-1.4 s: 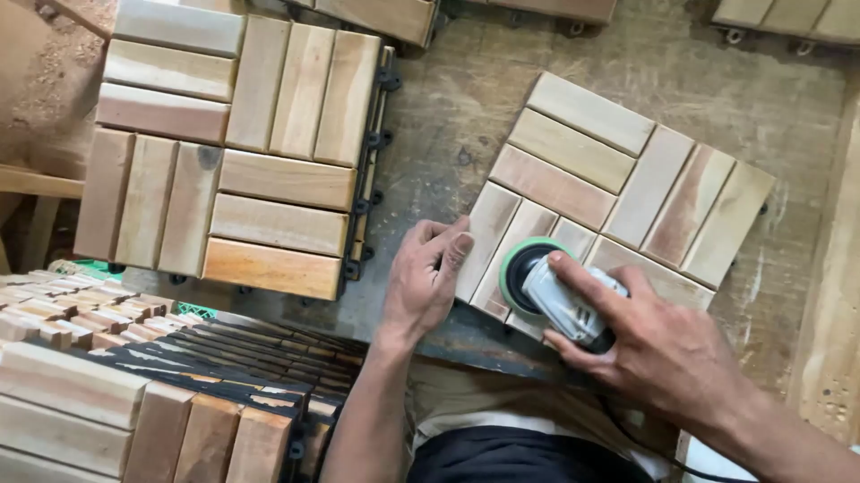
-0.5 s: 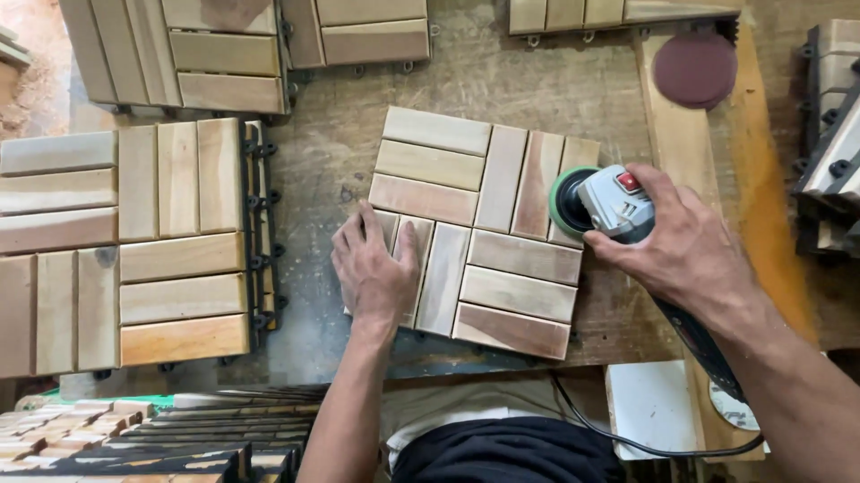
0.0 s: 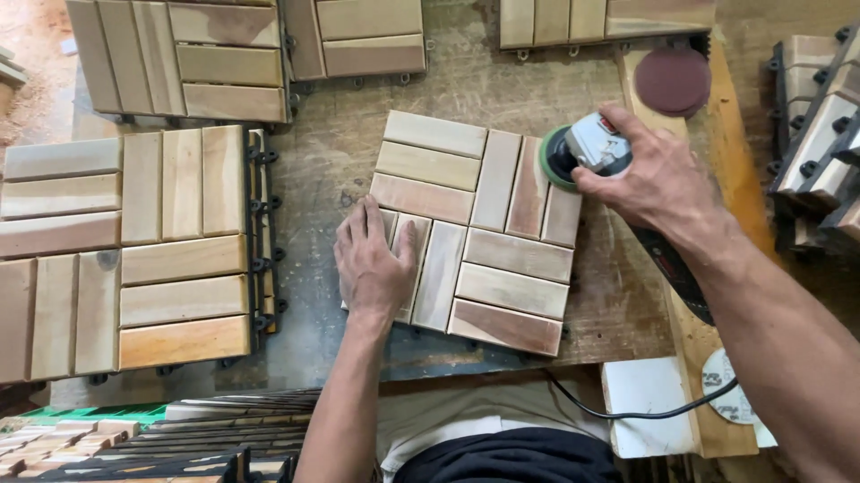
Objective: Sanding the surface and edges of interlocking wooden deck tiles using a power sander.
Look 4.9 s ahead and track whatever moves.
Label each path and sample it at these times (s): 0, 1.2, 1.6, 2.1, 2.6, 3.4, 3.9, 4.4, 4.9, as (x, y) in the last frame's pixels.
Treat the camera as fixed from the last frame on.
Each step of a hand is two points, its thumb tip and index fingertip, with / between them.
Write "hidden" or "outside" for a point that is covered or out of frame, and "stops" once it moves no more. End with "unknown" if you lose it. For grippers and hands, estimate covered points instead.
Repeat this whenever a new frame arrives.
wooden deck tile: (468, 227) (468, 227) (469, 225) (456, 252) (453, 256) (452, 255) (454, 243) stops
power sander with green pad: (605, 152) (609, 222) (602, 264) (625, 276) (604, 268) (591, 243) (557, 242) (516, 244) (594, 226)
left hand: (409, 225)/(368, 197) (483, 168)/(452, 116) (508, 138)/(497, 132) (540, 186)/(539, 187) (419, 187)/(373, 168) (412, 190)/(386, 172) (425, 171)/(403, 153) stops
right hand: (577, 174)/(605, 106) (586, 251)/(602, 168) (584, 302)/(591, 214) (598, 311)/(613, 221) (576, 298)/(595, 216) (563, 271)/(584, 190) (535, 270)/(550, 189) (499, 278)/(510, 196) (564, 247)/(586, 175)

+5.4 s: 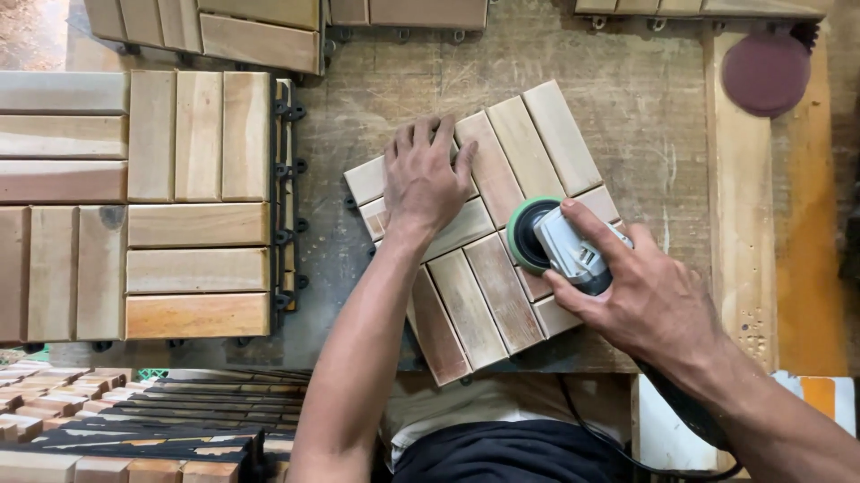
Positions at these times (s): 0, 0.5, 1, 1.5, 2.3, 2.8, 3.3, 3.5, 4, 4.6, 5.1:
power sander with green pad: (578, 258) (632, 234) (666, 259) (583, 255) (654, 214) (615, 241) (606, 242) (569, 258) (646, 247) (686, 265) (662, 302)
left hand: (472, 145)/(452, 117) (473, 146)/(454, 117) (473, 144)/(455, 119) (474, 143)/(455, 119) (474, 142)/(455, 119) (475, 142)/(454, 117) (472, 141)/(455, 116) (472, 141)/(454, 115) (472, 141)/(455, 115) (473, 141)/(453, 116) (502, 232)/(491, 173)
right hand: (552, 288)/(567, 200) (602, 259)/(628, 178) (628, 283)/(661, 202) (558, 287)/(577, 200) (614, 232)/(653, 157) (587, 265)/(613, 181) (575, 269)/(601, 186) (543, 291)/(565, 203) (612, 273)/(647, 189) (646, 285)/(686, 205) (628, 330)/(660, 242)

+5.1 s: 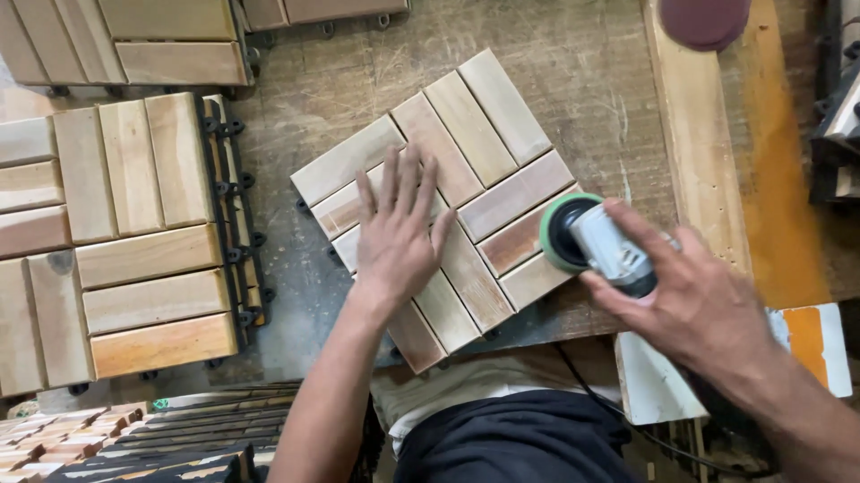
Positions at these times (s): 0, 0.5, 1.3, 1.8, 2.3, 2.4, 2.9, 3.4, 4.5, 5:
power sander with green pad: (619, 258) (581, 310) (572, 328) (605, 258) (621, 193) (604, 197) (551, 185) (545, 205) (501, 233) (611, 171)
left hand: (456, 212)/(434, 155) (507, 350)/(448, 269) (464, 273)/(435, 220) (464, 272)/(435, 220) (464, 271)/(435, 219) (464, 271)/(434, 220) (457, 269)/(419, 220) (450, 269)/(413, 220) (398, 258)/(352, 227) (405, 257)/(371, 221)
right hand: (590, 291)/(612, 196) (557, 342)/(567, 254) (549, 360)/(556, 276) (575, 294)/(601, 200) (582, 214)/(617, 137) (568, 223)/(603, 138) (522, 215)/(544, 126) (518, 236)/(532, 145) (486, 269)/(484, 179) (573, 192)/(604, 119)

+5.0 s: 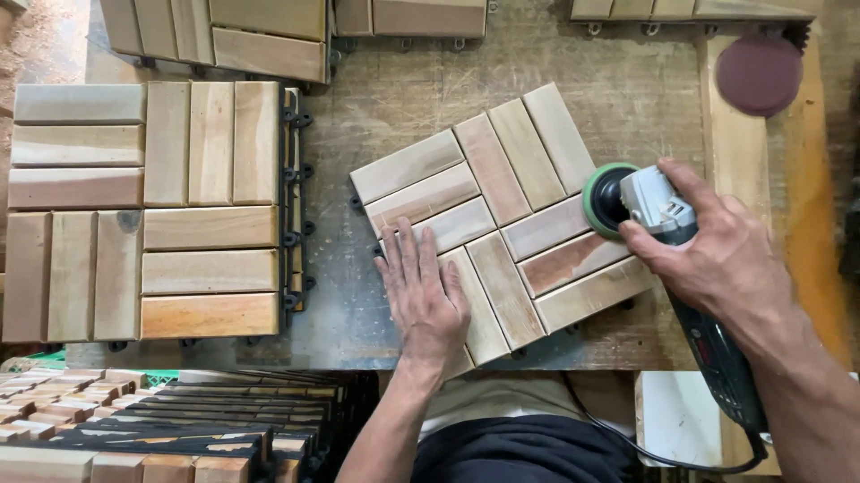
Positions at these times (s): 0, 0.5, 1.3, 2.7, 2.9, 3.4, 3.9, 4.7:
wooden deck tile: (499, 229) (501, 230) (500, 227) (500, 228) (498, 227) (507, 203) (530, 182) (535, 179)
power sander with green pad: (664, 212) (644, 246) (659, 249) (570, 257) (618, 235) (652, 295) (644, 256) (826, 153)
left hand: (449, 265)/(423, 226) (452, 266)/(423, 226) (452, 264)/(428, 225) (448, 265)/(422, 225) (445, 264)/(420, 227) (455, 221)/(441, 176) (475, 180)/(475, 138) (497, 174)/(480, 129)
right hand: (626, 226)/(660, 163) (615, 271)/(644, 190) (623, 268)/(659, 194) (545, 287)/(563, 202) (590, 260)/(618, 180) (624, 326)/(648, 237) (617, 286)/(641, 201) (772, 153)/(859, 97)

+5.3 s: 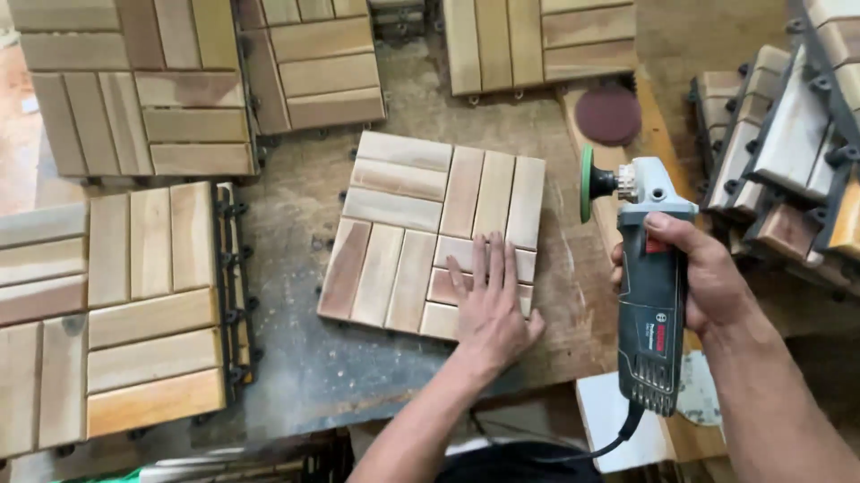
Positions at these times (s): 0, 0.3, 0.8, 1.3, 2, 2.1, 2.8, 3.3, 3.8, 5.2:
wooden deck tile: (438, 235) (426, 264) stops
power sander with green pad: (653, 221) (617, 231) (568, 313) (589, 304) (599, 279) (579, 289) (557, 299) (572, 281) (589, 273) (540, 253)
left hand: (533, 315)/(510, 242) (454, 374)/(467, 349) (419, 208)/(372, 177) (417, 212)/(373, 180) (415, 210)/(372, 180) (414, 210)/(373, 179) (412, 211)/(372, 179) (412, 211)/(374, 181) (413, 212)/(373, 180) (413, 245)/(377, 205)
right hand: (653, 220)/(629, 229) (578, 250)/(648, 221) (542, 344)/(596, 296) (562, 341)/(632, 305) (564, 299)/(636, 275) (546, 314)/(613, 277) (530, 326)/(591, 286) (542, 309)/(609, 262) (553, 295)/(625, 257) (513, 278)/(564, 235)

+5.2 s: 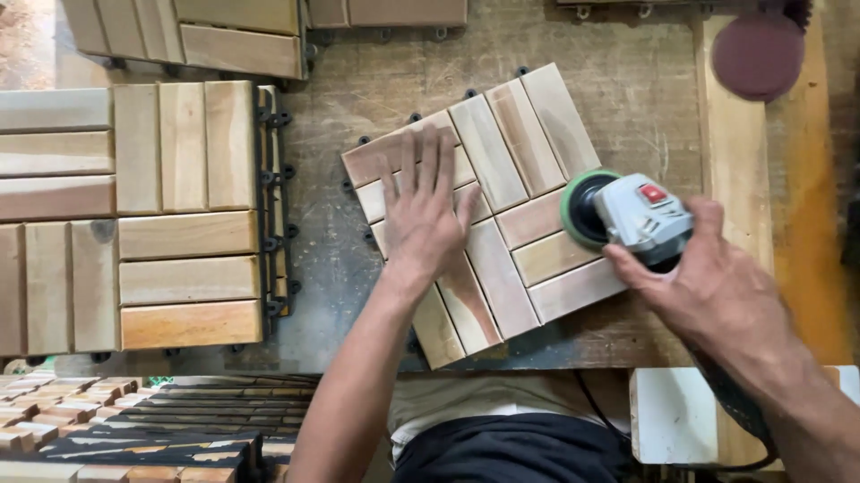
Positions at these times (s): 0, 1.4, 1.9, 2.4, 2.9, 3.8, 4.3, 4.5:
power sander with green pad: (650, 225) (643, 226) (633, 233) (610, 197) (642, 243) (574, 267) (597, 252) (627, 205)
left hand: (480, 189)/(446, 135) (532, 352)/(442, 272) (529, 348)/(441, 274) (441, 209)/(392, 167) (434, 193)/(392, 148) (437, 174)/(401, 125) stops
right hand: (612, 252)/(683, 207) (608, 254)/(678, 214) (601, 258)/(673, 216) (578, 223)/(647, 185) (609, 272)/(677, 226) (550, 302)/(610, 238) (571, 283)/(635, 233) (592, 224)/(665, 194)

